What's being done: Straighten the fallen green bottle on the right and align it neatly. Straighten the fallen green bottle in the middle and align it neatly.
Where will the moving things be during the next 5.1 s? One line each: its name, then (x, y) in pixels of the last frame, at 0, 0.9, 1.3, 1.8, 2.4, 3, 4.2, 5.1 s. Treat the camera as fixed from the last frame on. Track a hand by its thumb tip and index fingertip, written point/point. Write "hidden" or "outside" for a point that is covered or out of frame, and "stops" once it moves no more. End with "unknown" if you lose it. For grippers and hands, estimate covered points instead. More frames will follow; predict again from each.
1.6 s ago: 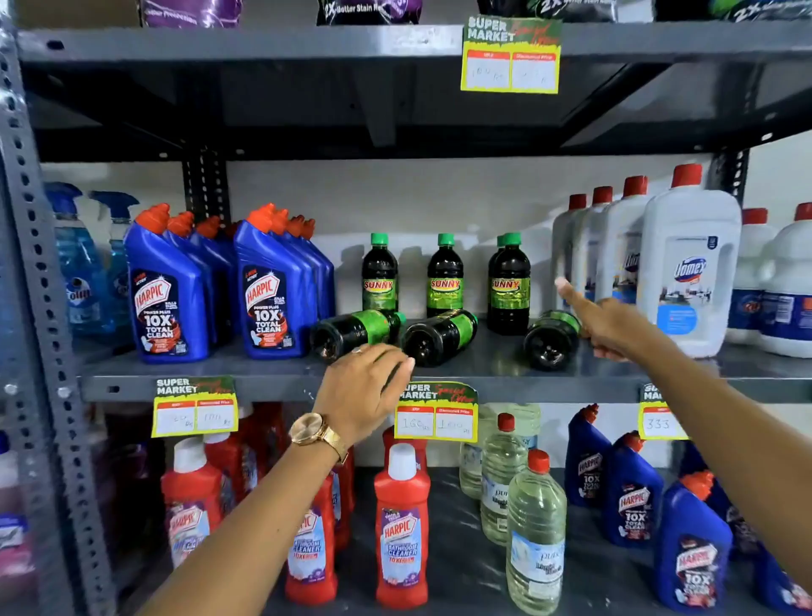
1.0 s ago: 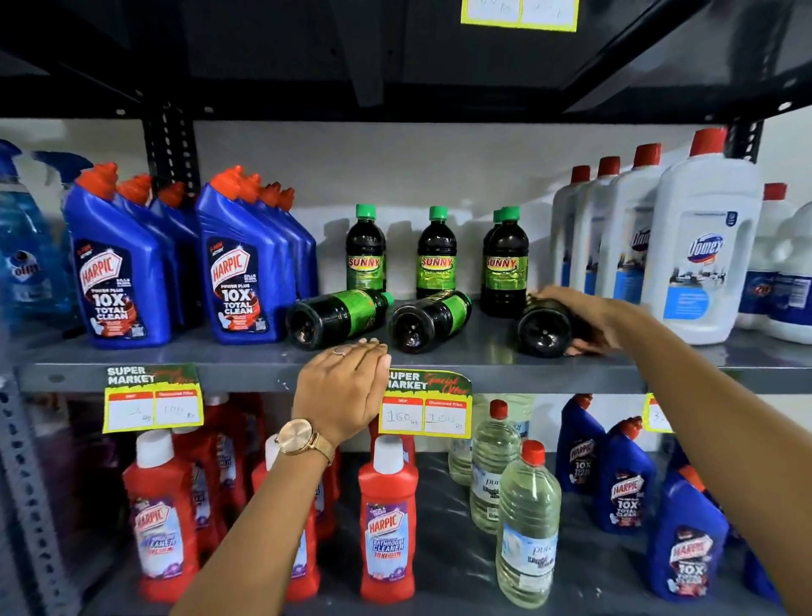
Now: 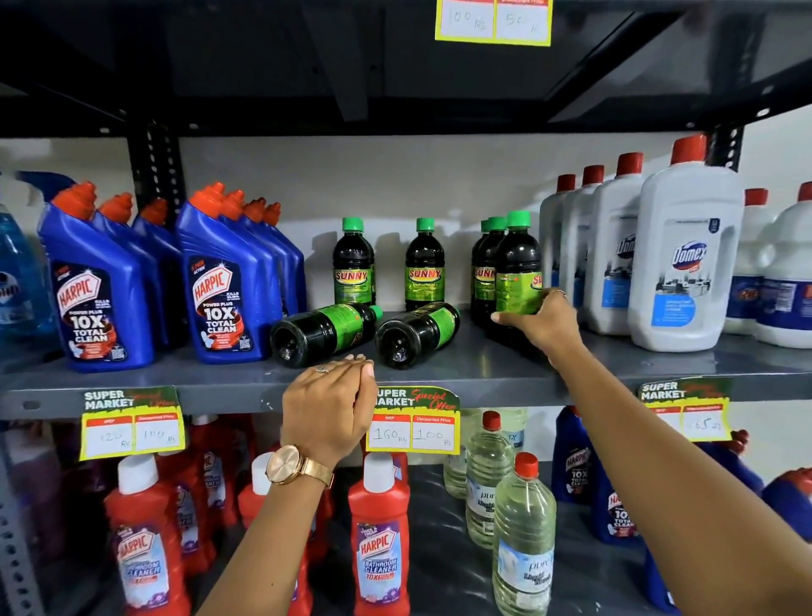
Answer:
dark Sunny bottle with green cap: (417, 333) (417, 333) (417, 333) (418, 335) (428, 287) (429, 283) stops
left hand: (366, 362)/(367, 369) (364, 364)/(368, 377) (369, 372)/(373, 371) (323, 378)/(325, 372) (325, 377)/(328, 370) (322, 377)/(327, 369) (323, 381)/(329, 373) (263, 379)/(260, 381)
right hand: (492, 318)/(530, 307) (492, 320)/(530, 311) (501, 287)/(548, 277) (409, 301)/(452, 341) (412, 284)/(457, 273) (399, 319)/(441, 297) (410, 335)/(447, 311) (311, 286)/(346, 343)

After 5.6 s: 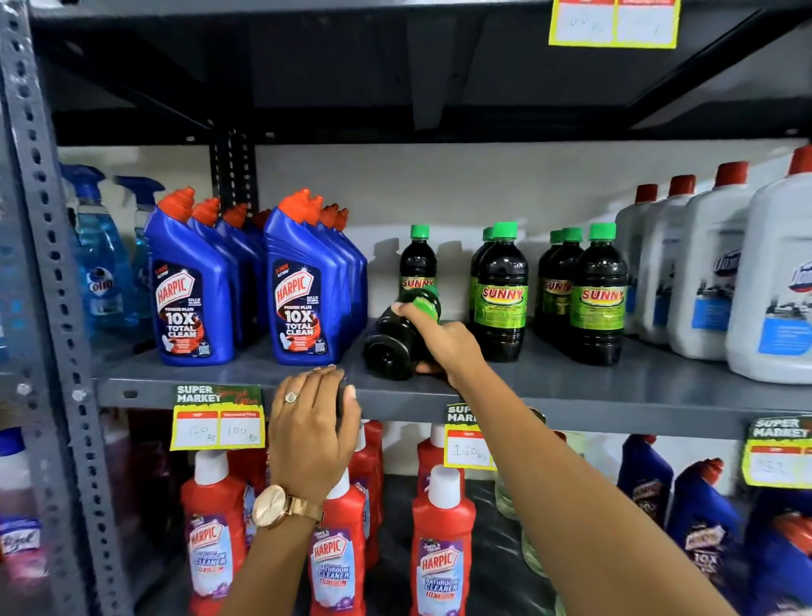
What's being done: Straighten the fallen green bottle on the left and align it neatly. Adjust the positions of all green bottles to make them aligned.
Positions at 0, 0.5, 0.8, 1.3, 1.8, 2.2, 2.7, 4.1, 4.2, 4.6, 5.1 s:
dark Sunny bottle with green cap: (403, 334) (423, 294) (426, 293) (415, 290) stops
left hand: (345, 384)/(336, 376) (344, 387)/(335, 380) (346, 388)/(336, 379) (346, 388)/(336, 378) (345, 389)/(335, 379) (347, 389)/(337, 377) (360, 368)/(348, 380) (443, 353)/(405, 317) (443, 352)/(405, 317) (441, 352)/(404, 316) (440, 352)/(384, 300)
right hand: (393, 304)/(409, 336) (389, 322)/(442, 291) (414, 322)/(434, 311) (389, 330)/(432, 308) (385, 331)/(419, 324) (395, 336)/(421, 325) (409, 340)/(427, 330) (488, 347)/(497, 321) (487, 347)/(497, 321) (487, 344)/(499, 321) (492, 345)/(512, 321)

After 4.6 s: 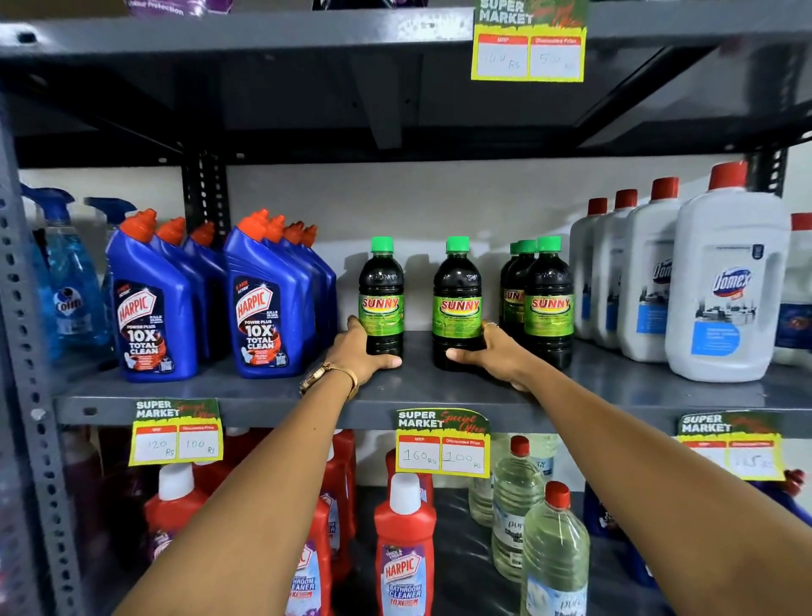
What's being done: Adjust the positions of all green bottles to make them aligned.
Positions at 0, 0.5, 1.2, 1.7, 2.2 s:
left hand: (400, 362)/(366, 328) (400, 362)/(347, 313) (432, 378)/(439, 366) stops
right hand: (443, 353)/(458, 331) (447, 353)/(470, 331) (534, 356)/(542, 337) stops

